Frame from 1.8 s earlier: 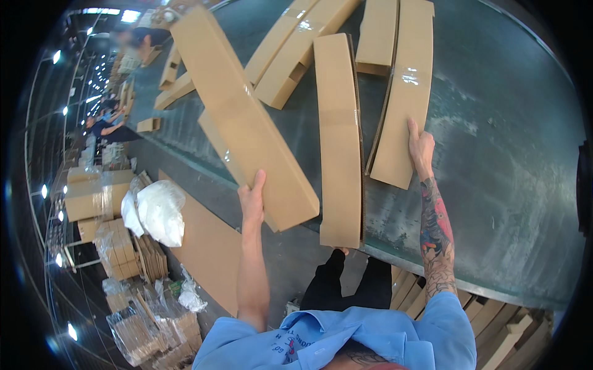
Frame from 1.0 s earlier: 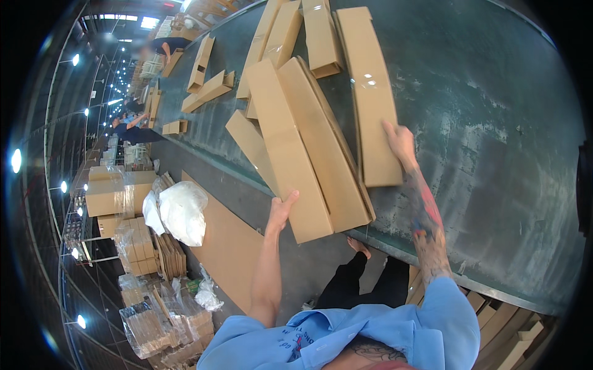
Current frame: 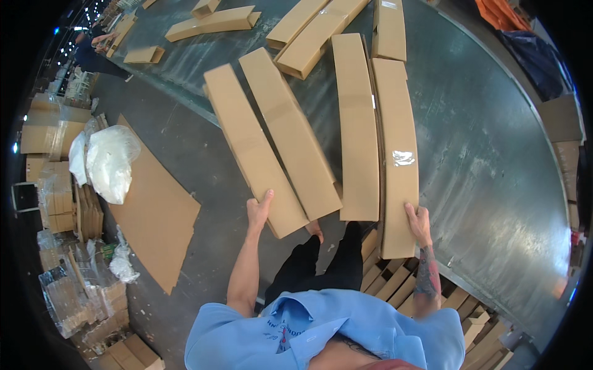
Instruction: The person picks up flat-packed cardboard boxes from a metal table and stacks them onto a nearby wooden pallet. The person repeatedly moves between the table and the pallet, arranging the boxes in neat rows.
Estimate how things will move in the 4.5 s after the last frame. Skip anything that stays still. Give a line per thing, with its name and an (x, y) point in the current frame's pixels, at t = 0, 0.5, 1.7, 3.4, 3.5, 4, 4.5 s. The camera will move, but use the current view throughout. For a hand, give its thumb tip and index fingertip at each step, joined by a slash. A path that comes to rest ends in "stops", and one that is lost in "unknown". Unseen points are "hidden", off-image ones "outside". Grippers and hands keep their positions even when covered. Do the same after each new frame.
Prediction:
bunch of four long cardboard boxes: (347, 139) (348, 127) (353, 152) (213, 326) (225, 331) (253, 337) (264, 333)
left hand: (271, 191)/(272, 194) (271, 161)/(274, 164) (312, 193)/(309, 193) (236, 351)/(243, 349) (245, 355)/(253, 353) (262, 357)/(267, 357) (269, 349)/(268, 352)
right hand: (408, 203)/(409, 214) (404, 127)/(410, 144) (414, 167)/(419, 176) (202, 288)/(212, 282) (216, 296)/(225, 291) (261, 321)/(270, 319) (276, 325)/(285, 321)

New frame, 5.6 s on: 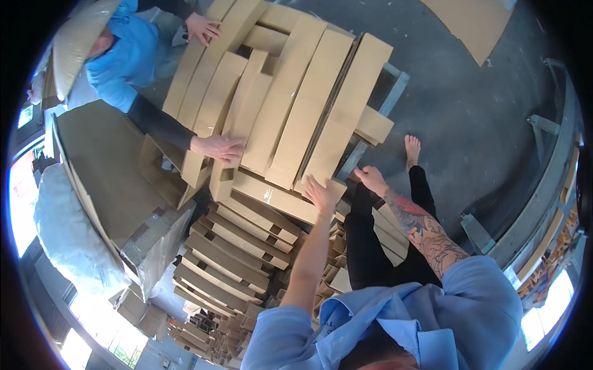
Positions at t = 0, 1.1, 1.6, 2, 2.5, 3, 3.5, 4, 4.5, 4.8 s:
bunch of four long cardboard boxes: (298, 106) hidden hidden hidden hidden hidden hidden hidden (270, 129) (270, 129)
bunch of three long cardboard boxes: hidden (471, 325) (471, 325) (471, 325) (466, 322) (475, 322) (479, 313) (489, 318) (547, 313) hidden
left hand: (326, 179)/(307, 174) (444, 171)/(433, 171) (531, 228)/(532, 220) (481, 312)/(489, 303) (469, 319)/(483, 312) (478, 310)/(491, 304) (490, 300)/(494, 286) (493, 308)/(496, 297) (537, 301)/(550, 276) (537, 289)/(545, 251)
right hand: (354, 170)/(363, 175) (472, 250)/(465, 249) (455, 305)/(452, 302) (451, 329)/(449, 327) (450, 333)/(444, 330) (458, 318)/(452, 317) (443, 329)/(437, 326) (461, 326)/(455, 322) (527, 307)/(523, 297) (547, 305)/(553, 286)

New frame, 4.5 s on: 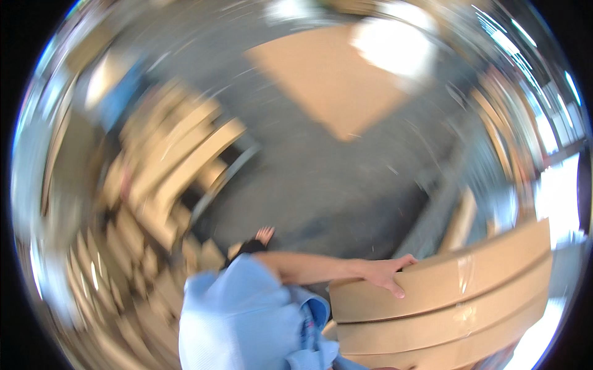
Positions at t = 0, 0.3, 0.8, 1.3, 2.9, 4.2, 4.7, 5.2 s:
bunch of three long cardboard boxes: (454, 319) (381, 184) (215, 136) (172, 116) (192, 91) stops
bunch of three long cardboard boxes: hidden hidden hidden hidden hidden outside outside (367, 357)
left hand: (402, 300)/(421, 268) (301, 208)/(303, 174) (181, 178)/(178, 174) (154, 146)/(152, 151) (203, 187)/(192, 186) (398, 326)/(393, 314) (364, 358)/(368, 342) (387, 337)/(390, 320)
right hand: (411, 334)/(405, 330) (405, 276)/(414, 260) (274, 139)/(276, 141) (203, 112)/(205, 116) (362, 263)/(364, 266) outside outside outside

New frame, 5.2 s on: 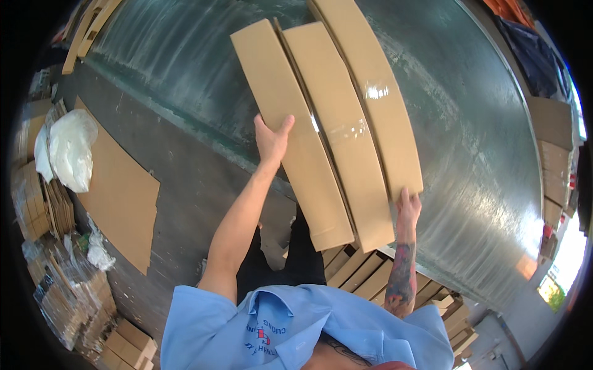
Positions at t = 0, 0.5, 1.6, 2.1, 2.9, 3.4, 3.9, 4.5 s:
bunch of three long cardboard boxes: (345, 129) (359, 161) (294, 100) (182, 133) (241, 340) (241, 343) (241, 330) (243, 326)
left hand: (292, 117)/(268, 114) (321, 215)/(306, 206) (246, 178)/(250, 168) (184, 226)/(186, 209) (263, 346)/(268, 337) (260, 349)/(264, 341) (255, 340)/(260, 338) (263, 321)/(276, 321)
right hand: (406, 188)/(405, 185) (409, 249)/(406, 252) (339, 144)/(347, 147) (220, 152)/(231, 145) (222, 336)/(222, 330) (228, 339)/(226, 334) (223, 330)/(218, 330) (214, 297)/(204, 289)

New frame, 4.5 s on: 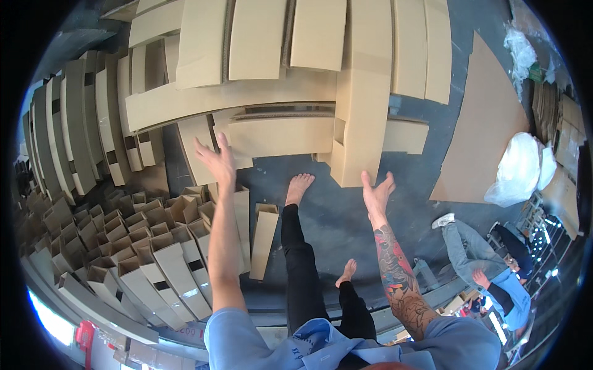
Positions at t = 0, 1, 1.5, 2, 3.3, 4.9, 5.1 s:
left hand: (222, 133)/(195, 138) (305, 252)/(282, 243) (355, 251)/(344, 238) (378, 280)/(377, 267) (373, 305)/(371, 298) (381, 310)/(381, 300) (389, 305)/(388, 296)
right hand: (366, 167)/(385, 167) (384, 287)/(382, 284) (333, 330)/(330, 327) (292, 334)/(285, 335) (310, 345)/(307, 353) outside outside

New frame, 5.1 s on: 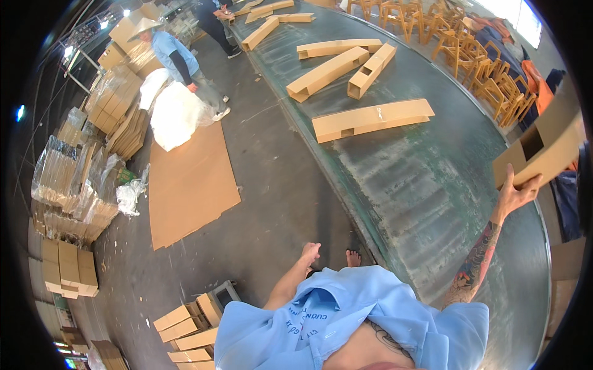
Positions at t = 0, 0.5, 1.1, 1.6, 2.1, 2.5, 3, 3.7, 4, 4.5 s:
long taped cardboard box: (551, 134) (439, 186) (444, 171) (441, 160) (441, 156) (425, 140) (397, 101) (394, 88) (397, 92) (405, 109)
long taped cardboard box: (373, 118) (373, 118) (373, 118) (373, 118) (373, 118) (373, 118) (379, 116) (397, 127) stops
long taped cardboard box: (372, 69) (372, 69) (372, 69) (372, 69) (372, 69) (372, 69) (372, 69) (372, 71) (372, 72) (373, 116)
left hand: (320, 244)/(316, 246) (302, 256)/(305, 259) (308, 240)/(307, 245) (302, 229)/(301, 233) (303, 221)/(301, 225) (308, 167)/(303, 166) (337, 147)/(326, 128) (368, 102)/(359, 91) (366, 98)/(354, 83) (338, 145)/(343, 135)
right hand: (509, 167)/(538, 174) (418, 227)/(439, 221) (418, 227)/(439, 223) (417, 229)/(438, 224) (419, 231)/(440, 226) (407, 222)/(428, 213) (374, 199)/(399, 192) (380, 174)/(400, 174) stops

